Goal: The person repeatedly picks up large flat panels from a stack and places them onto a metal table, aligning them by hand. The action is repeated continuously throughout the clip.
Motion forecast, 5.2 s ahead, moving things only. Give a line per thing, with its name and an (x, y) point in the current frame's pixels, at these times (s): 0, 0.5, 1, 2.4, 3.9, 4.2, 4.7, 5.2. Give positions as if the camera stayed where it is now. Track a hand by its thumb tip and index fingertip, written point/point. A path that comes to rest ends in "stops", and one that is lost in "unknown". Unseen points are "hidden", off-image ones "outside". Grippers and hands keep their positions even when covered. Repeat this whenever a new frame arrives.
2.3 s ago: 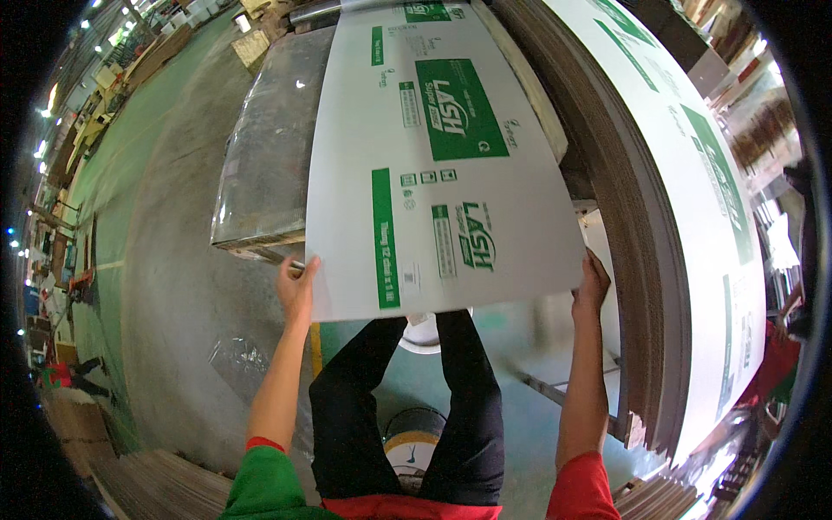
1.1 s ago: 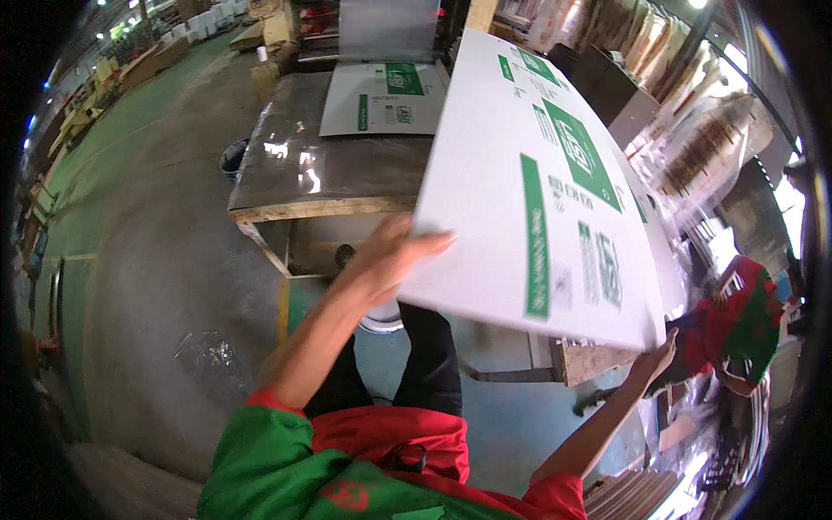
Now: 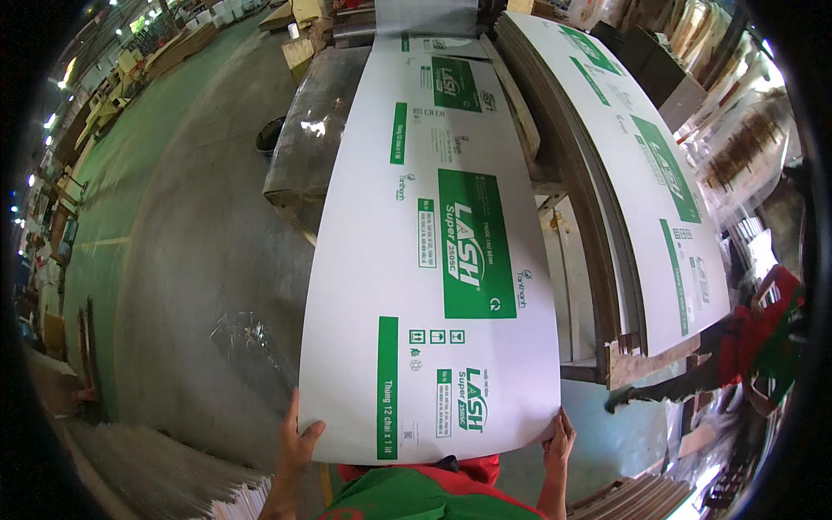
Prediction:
white cardboard sheet with green print: (439, 208) (454, 133) (457, 118) (490, 104) hidden hidden hidden hidden
white cardboard sheet with green print: (630, 149) (630, 149) (630, 149) (652, 193) (456, 174) (455, 162) (480, 149) (550, 157)
white cardboard sheet with green print: hidden hidden hidden hidden (633, 163) (633, 163) (633, 163) (626, 199)
left hand: (323, 425)/(300, 391) (351, 313)/(329, 292) (359, 232)/(343, 223) (639, 304)/(641, 320) (336, 316)/(340, 320) (344, 274)/(348, 280) (377, 245)/(360, 234) (591, 353)/(582, 358)
right hand: (559, 413)/(557, 403) (574, 319)/(576, 311) (560, 241)/(560, 238) (626, 347)/(635, 334) (567, 329)/(567, 334) (568, 278)/(571, 282) (552, 276)/(562, 251) (644, 318)/(652, 310)

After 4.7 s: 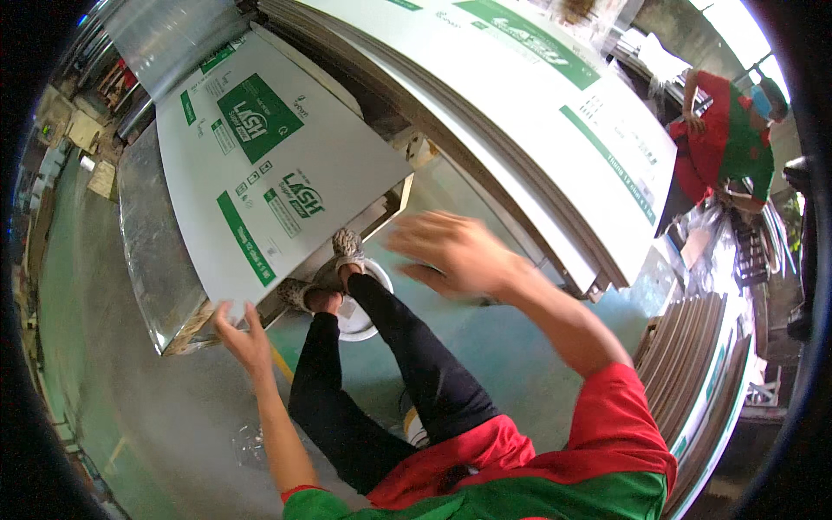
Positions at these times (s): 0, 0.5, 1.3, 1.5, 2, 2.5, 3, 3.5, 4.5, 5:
white cardboard sheet with green print: (266, 143) (164, 187) (164, 187) (164, 187) (164, 187) hidden hidden hidden hidden hidden
white cardboard sheet with green print: (520, 65) (497, 85) (321, 516) (298, 469) (269, 446) (185, 325) (194, 245) hidden hidden hidden
white cardboard sheet with green print: hidden hidden (484, 46) (484, 46) (484, 46) (484, 46) (484, 46) (484, 46) (356, 199) (278, 293)
left hand: (246, 308)/(227, 307) (529, 296)/(524, 299) (329, 514)/(323, 503) (341, 507)/(332, 498) outside (301, 452)/(286, 439) (267, 371)/(261, 359) (244, 315)/(227, 331) (330, 514)/(324, 489) (335, 502)/(336, 497)
right hand: (427, 230)/(421, 193) (579, 202)/(583, 184) (556, 382)/(552, 358) (540, 375)/(534, 353) (564, 384)/(558, 367) (519, 281)/(514, 268) (465, 201)/(463, 195) (539, 302)/(569, 252) (643, 322)/(632, 313) (529, 357)/(528, 334)

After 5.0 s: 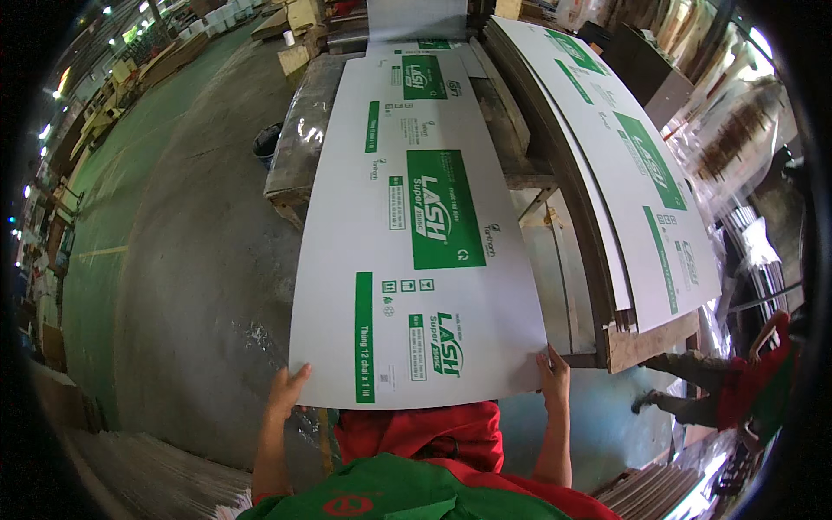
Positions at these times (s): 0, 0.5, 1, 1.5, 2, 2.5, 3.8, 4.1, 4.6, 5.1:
white cardboard sheet with green print: (416, 195) (417, 180) (433, 140) (460, 136) (478, 156) (478, 156) (478, 156) hidden hidden hidden
white cardboard sheet with green print: (621, 149) (621, 149) (621, 149) (621, 149) (632, 219) (612, 215) (409, 279) (429, 212) (449, 157) (451, 152)
left hand: (308, 368)/(307, 372) (292, 382)/(283, 361) (337, 277)/(328, 274) (345, 214)/(335, 219) (561, 364)/(561, 367) (506, 367)/(515, 352) (296, 443)/(285, 428) (308, 369)/(297, 357) (343, 290)/(334, 287) (348, 221)/(327, 227)
right hand: (540, 356)/(547, 344) (543, 380)/(548, 370) (557, 275)/(559, 269) (519, 242)/(527, 227) (631, 319)/(644, 308) (703, 373)/(700, 367) (541, 430)/(545, 416) (549, 359)/(551, 347) (556, 272)/(555, 272) (573, 336)/(595, 313)

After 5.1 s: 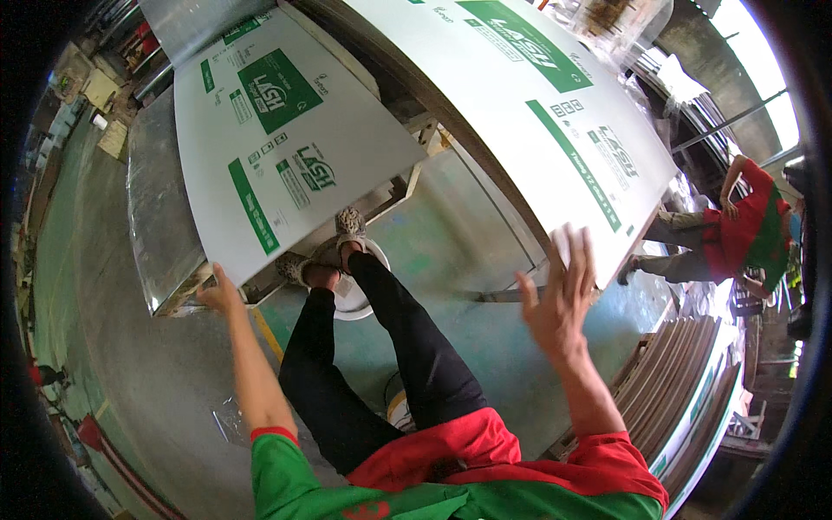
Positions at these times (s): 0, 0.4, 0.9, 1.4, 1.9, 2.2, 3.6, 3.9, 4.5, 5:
white cardboard sheet with green print: (279, 123) (130, 111) (130, 111) (130, 111) (130, 111) (130, 111) hidden hidden hidden hidden
white cardboard sheet with green print: (514, 62) (551, 64) (390, 198) (268, 267) (266, 258) (260, 264) (240, 120) stops
white cardboard sheet with green print: hidden hidden (534, 99) (534, 99) (534, 99) (534, 99) (534, 99) (521, 97) (298, 394) (263, 384)
left hand: (218, 264)/(205, 282) (367, 310)/(397, 290) (323, 478)/(319, 452) (309, 478)/(276, 456) (303, 474)/(275, 451) (308, 473)/(280, 451) (190, 297)/(201, 295) (388, 285)/(403, 273) (301, 490)/(301, 478) (318, 492)/(282, 472)
right hand: (526, 282)/(543, 246) (594, 286)/(593, 274) (618, 324)/(611, 311) (525, 337)/(522, 314) (533, 339)/(531, 319) (535, 331)/(535, 312) (547, 289)/(566, 250) (617, 275)/(621, 257) (587, 341)/(580, 330) (523, 364)/(524, 340)

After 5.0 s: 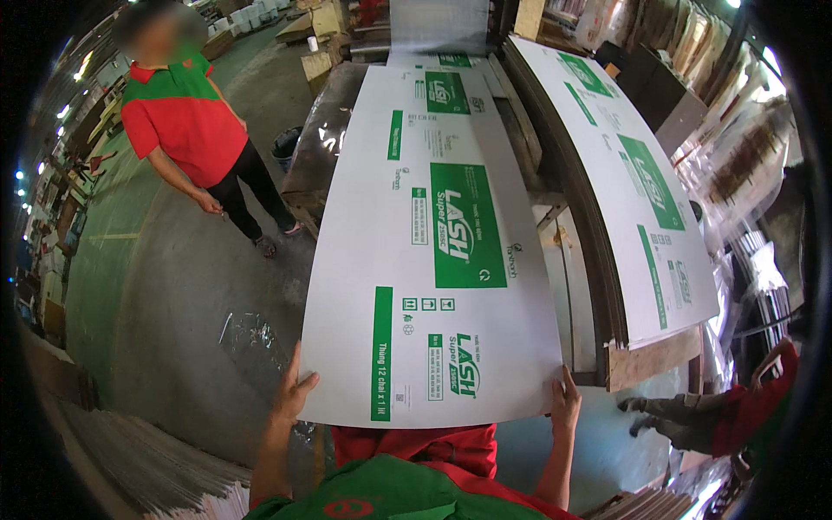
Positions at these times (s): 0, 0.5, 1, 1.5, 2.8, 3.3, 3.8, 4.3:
white cardboard sheet with green print: (435, 211) (445, 188) (464, 143) (462, 125) (458, 92) (458, 92) (458, 92) hidden
white cardboard sheet with green print: (624, 169) (624, 169) (624, 169) (624, 169) (597, 169) (481, 193) (448, 215) (472, 168)
left hand: (319, 376)/(299, 343) (310, 378)/(294, 346) (358, 279)/(341, 262) (370, 209)/(357, 196) (520, 252)/(515, 264) (333, 341)/(339, 333) (318, 381)/(310, 358) (348, 327)/(335, 315)
right hand: (556, 383)/(565, 367) (558, 401)/(564, 390) (567, 299)/(572, 292) (552, 228)/(556, 226) (705, 334)/(701, 331) (605, 366)/(612, 347) (561, 393)/(566, 379) (572, 341)/(575, 333)

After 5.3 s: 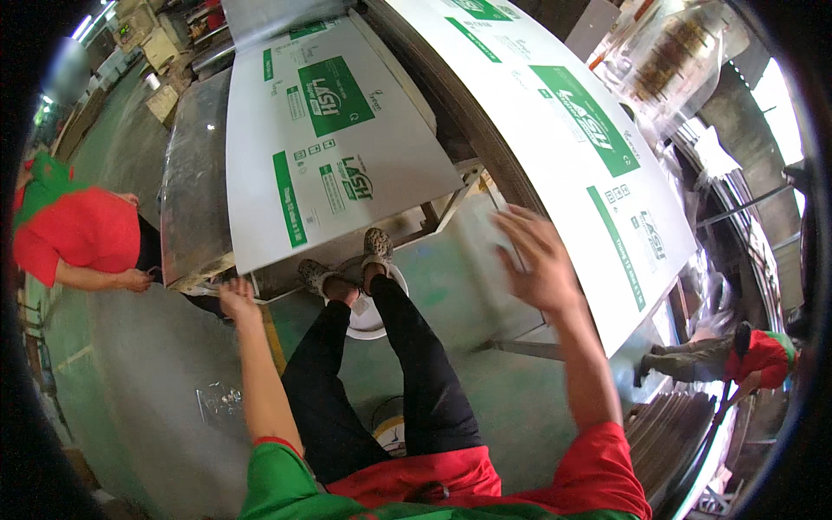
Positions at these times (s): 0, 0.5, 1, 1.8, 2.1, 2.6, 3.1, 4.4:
white cardboard sheet with green print: (559, 120) (568, 138) (545, 155) (323, 372) (316, 382) (305, 211) (338, 145) (202, 162)
white cardboard sheet with green print: hidden hidden hidden (545, 123) (545, 123) (545, 123) (545, 123) (412, 210)
left hand: (224, 279)/(237, 274) (585, 300)/(571, 315) (495, 325)/(496, 308) (301, 483)/(293, 464) (304, 492)/(279, 469) (279, 380)/(262, 360) (264, 289)/(258, 280) (307, 468)/(306, 452)
right hand: (515, 237)/(512, 208) (593, 261)/(601, 243) (704, 309)/(698, 296) (534, 396)/(536, 377) (541, 402)/(543, 383) (514, 291)/(515, 281) (482, 214)/(483, 211) (582, 381)/(581, 377)

